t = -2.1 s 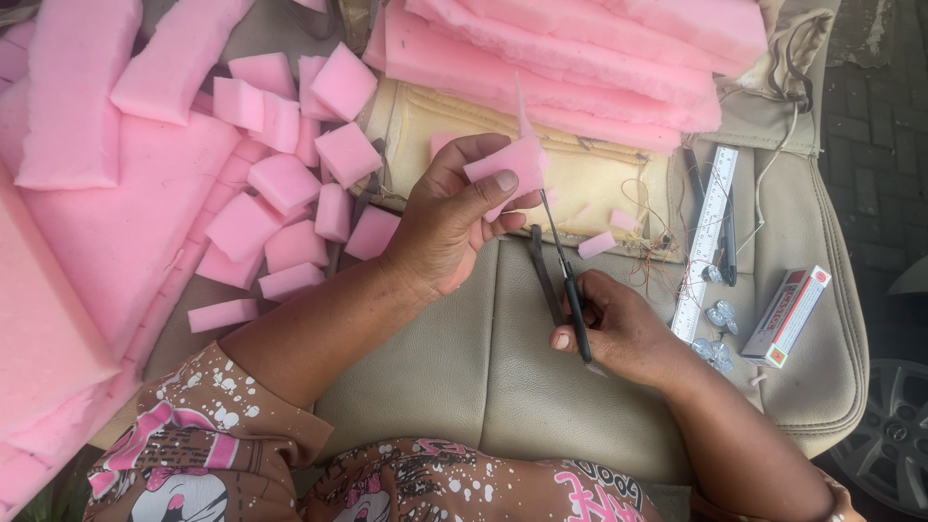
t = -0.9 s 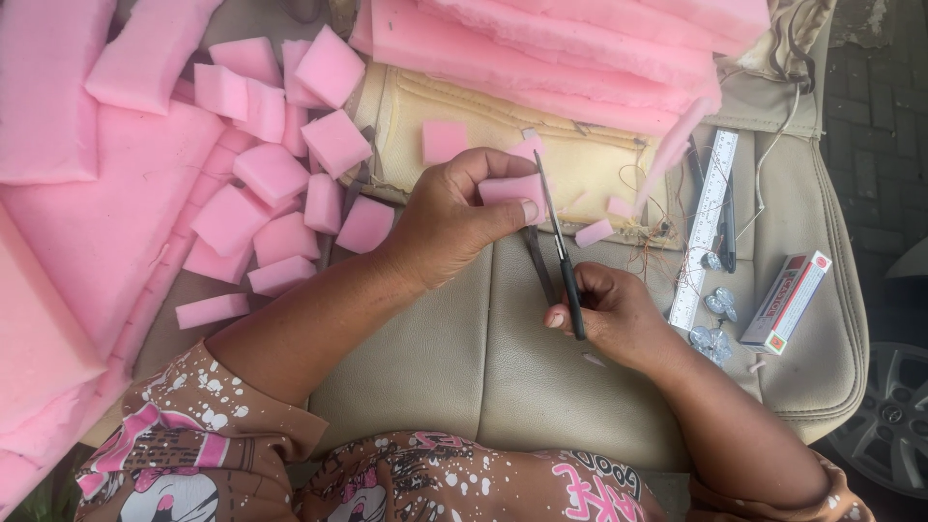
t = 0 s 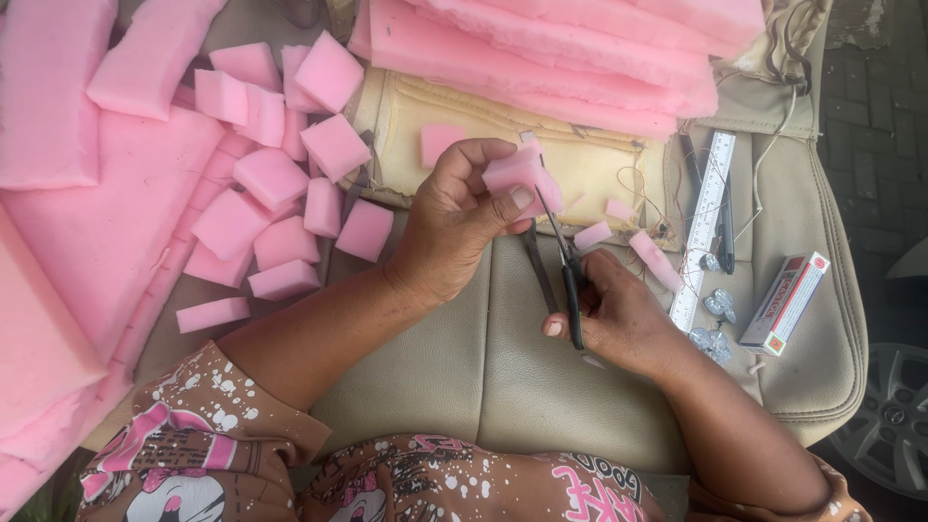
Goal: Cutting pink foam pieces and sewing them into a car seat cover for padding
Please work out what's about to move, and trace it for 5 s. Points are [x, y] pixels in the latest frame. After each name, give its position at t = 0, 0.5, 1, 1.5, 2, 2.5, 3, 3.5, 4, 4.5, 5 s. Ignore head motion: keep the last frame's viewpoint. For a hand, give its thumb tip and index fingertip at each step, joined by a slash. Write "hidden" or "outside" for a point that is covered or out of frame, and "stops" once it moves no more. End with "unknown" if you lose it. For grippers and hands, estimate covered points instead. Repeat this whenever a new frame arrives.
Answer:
black and green scissors: [567, 265] [561, 258] [565, 253] [569, 242] [559, 270] [562, 259] [560, 338] [545, 357] [551, 386] [555, 387] [556, 395]
trimmed pink foam block: [522, 183] [519, 188] [526, 203] [526, 206] [517, 213] [529, 233] [540, 363] [526, 391] hidden hidden hidden
pink foam block: [522, 158] [522, 158] [522, 158] [522, 158] [522, 158] [522, 158] [522, 158] [522, 158] [522, 158] [522, 158] [503, 138]
left hand: [528, 192]/[509, 153] [532, 202]/[521, 164] [541, 211]/[534, 171] [538, 216]/[539, 176] [522, 218]/[532, 192] [546, 231]/[546, 206] [575, 328]/[583, 347] [570, 362]/[564, 386] [568, 402]/[560, 411] [570, 403]/[562, 412] [568, 411]/[560, 417]
right hand: [546, 323]/[580, 299] [537, 319]/[571, 309] [542, 307]/[578, 308] [543, 298]/[575, 304] [559, 333]/[550, 355] [532, 315]/[552, 326] [553, 394]/[554, 381] [646, 257]/[662, 244] [588, 238]/[587, 225] [557, 202]/[544, 200] [528, 182]/[532, 175]

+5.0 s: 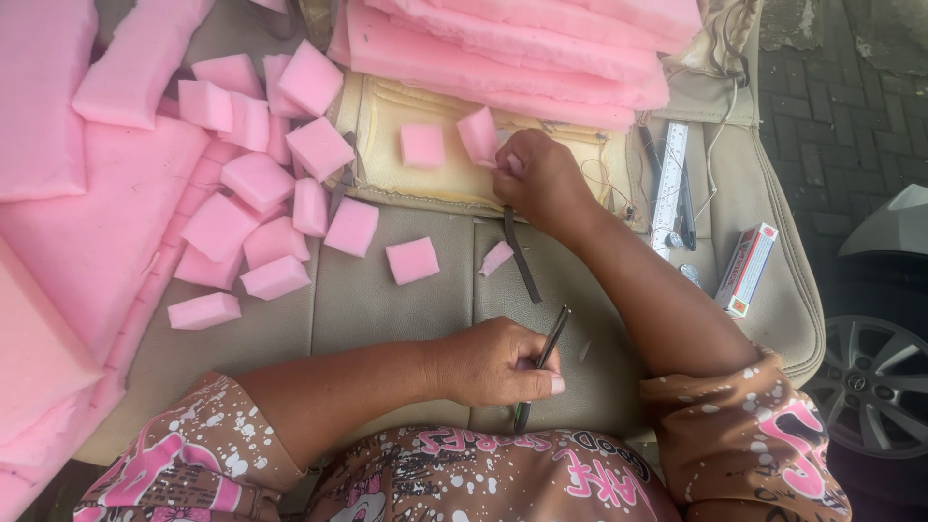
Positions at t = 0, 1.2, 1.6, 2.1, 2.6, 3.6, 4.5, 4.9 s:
black and green scissors: [542, 365] [534, 359] [510, 298] [522, 245] [556, 204] [536, 222] [530, 236] [548, 229]
trimmed pink foam block: hidden hidden [503, 336] [469, 226] hidden hidden hidden hidden
pink foam block: [309, 78] [309, 78] [309, 78] [309, 78] [309, 78] [254, 46] stops
left hand: [554, 378]/[548, 385] [556, 373]/[548, 380] [527, 286]/[543, 308] [502, 206]/[472, 157] [322, 132]/[331, 61] [303, 155]/[276, 82] [438, 348]/[447, 297] [426, 208]/[424, 135]
right hand: [503, 176]/[506, 169] [633, 494]/[632, 483] [545, 366]/[561, 336] [522, 299]/[519, 292] [561, 259]/[550, 248] [545, 276]/[547, 271] [540, 292]/[548, 278] [548, 294]/[548, 269]

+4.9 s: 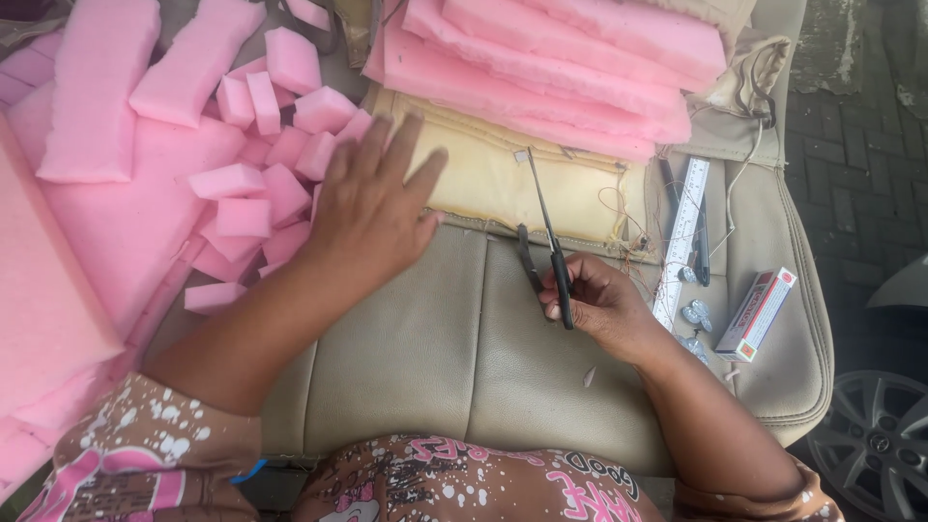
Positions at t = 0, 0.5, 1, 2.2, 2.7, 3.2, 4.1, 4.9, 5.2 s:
black and green scissors: [555, 249] [552, 249] [552, 249] [531, 274] [534, 285] [534, 288] [519, 290] [599, 227] [619, 215]
pink foam block: hidden hidden hidden [470, 230] [471, 228] [469, 232] [479, 251] [543, 286] [537, 276]
left hand: [437, 219]/[441, 149] [387, 186]/[381, 130] [427, 247]/[414, 202] [484, 236]/[479, 217] [486, 238]/[481, 216] [482, 241]/[482, 234] [486, 263]/[486, 263] [534, 298]/[536, 275] [559, 251]/[557, 252]
right hand: [550, 314]/[552, 289] [548, 311]/[556, 289] [542, 304]/[545, 283] [532, 335]/[551, 303] [531, 347]/[551, 310] [533, 344]/[559, 325] [517, 341]/[547, 334] [570, 278]/[572, 281] [590, 268]/[588, 274]

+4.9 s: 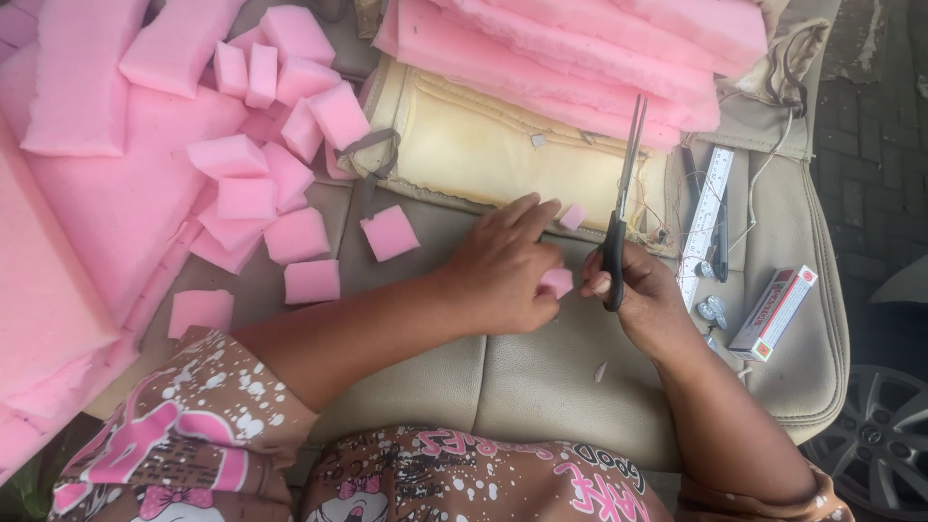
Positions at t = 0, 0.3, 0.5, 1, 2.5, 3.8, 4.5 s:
black and green scissors: [618, 220] [638, 210] [631, 212] [617, 220] [575, 247] [574, 249] [525, 342]
pink foam block: [557, 281] [551, 271] [547, 265] [448, 234] [448, 234] hidden hidden
pink foam block: [389, 232] [389, 232] [389, 232] [389, 232] [395, 193] hidden hidden
dark fabric strap: [539, 250] [539, 250] [539, 250] [539, 250] [539, 250] [526, 221] [523, 222]
left hand: [547, 294]/[549, 270] [574, 244]/[571, 245] [530, 260]/[537, 254] [319, 104]/[337, 62] [364, 176]/[365, 150] [508, 248]/[511, 196] [494, 218]/[487, 223]
right hand: [586, 274]/[586, 276] [607, 264]/[603, 269] [606, 263]/[600, 270] [596, 274]/[592, 277] [558, 312]/[563, 287] [559, 309]/[566, 300] [570, 375]/[572, 345]

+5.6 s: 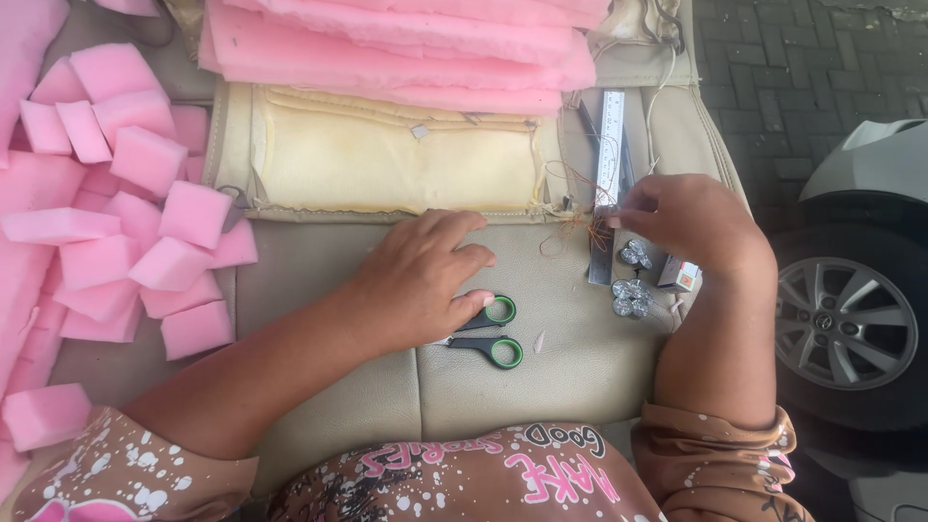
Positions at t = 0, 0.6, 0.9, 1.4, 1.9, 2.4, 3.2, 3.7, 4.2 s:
long needle with brown thread: [606, 220] [654, 174] [602, 254] [648, 186] [721, 166] [655, 169] [655, 166] [653, 159] [681, 134]
left hand: [485, 302]/[488, 262] [557, 245]/[580, 152] [635, 240]/[618, 252] [518, 157]/[552, 153] [517, 232]/[533, 210] [542, 239]/[546, 141] [263, 21]/[270, 50] outside/[70, 30] unknown
right hand: [609, 219]/[636, 230] [674, 217]/[675, 211] [713, 253]/[679, 219] [645, 195]/[638, 193] [708, 171]/[701, 170] [649, 179]/[646, 174] [673, 153]/[676, 162] [647, 173]/[654, 181] [671, 138]/[677, 150]

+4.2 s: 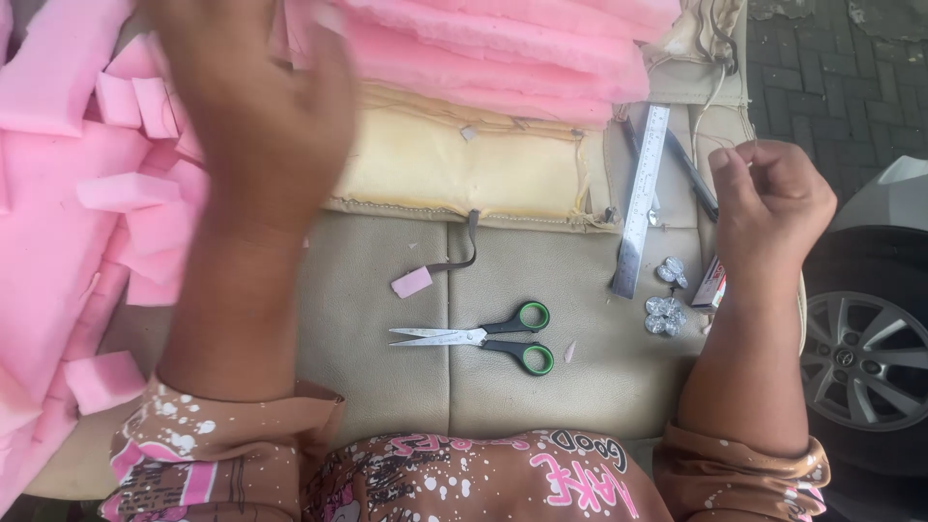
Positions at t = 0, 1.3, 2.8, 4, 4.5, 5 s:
long needle with brown thread: [734, 152] [728, 144] [759, 168] [753, 157] [862, 133] [874, 136]
right hand: [723, 155]/[728, 168] [713, 149]/[717, 164] [771, 168]/[748, 148] [759, 158]/[735, 148] [862, 137]/[841, 128] [881, 136]/[846, 132]

